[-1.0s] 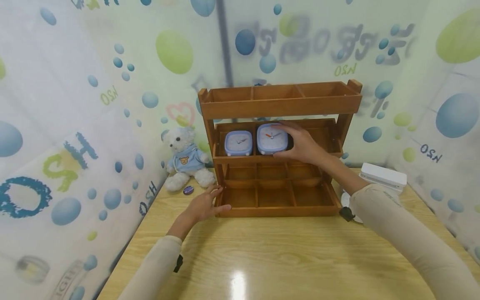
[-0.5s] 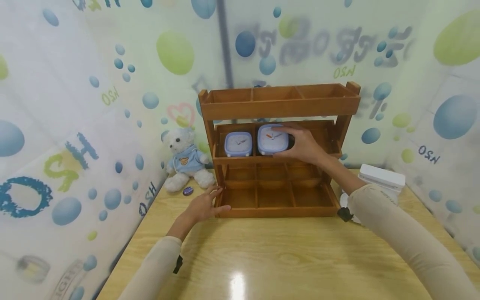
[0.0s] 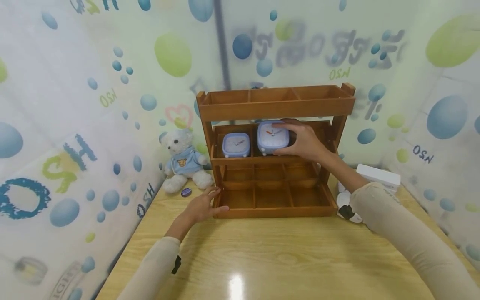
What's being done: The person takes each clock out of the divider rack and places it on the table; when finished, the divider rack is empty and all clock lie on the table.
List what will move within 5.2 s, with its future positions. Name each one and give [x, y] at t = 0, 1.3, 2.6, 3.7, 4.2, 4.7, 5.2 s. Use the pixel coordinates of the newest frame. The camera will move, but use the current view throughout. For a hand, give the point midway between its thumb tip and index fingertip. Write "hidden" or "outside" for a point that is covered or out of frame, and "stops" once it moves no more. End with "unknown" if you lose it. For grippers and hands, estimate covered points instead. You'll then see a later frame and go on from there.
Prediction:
light blue square alarm clock: [273, 137] [311, 156] [343, 211] [349, 223] [347, 223] [344, 227] [344, 227]
right hand: [270, 140] [307, 159] [339, 212] [342, 221] [334, 210] [309, 188] [278, 160]

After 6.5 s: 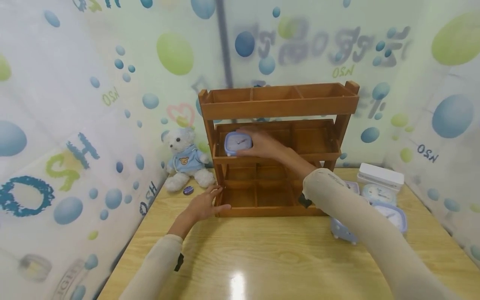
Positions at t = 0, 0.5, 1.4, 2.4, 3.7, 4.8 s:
light blue square alarm clock: [239, 143] [238, 144] [239, 142] [283, 162] [315, 218] [316, 226]
right hand: [232, 143] [231, 144] [232, 142] [278, 164] [309, 220] [309, 230]

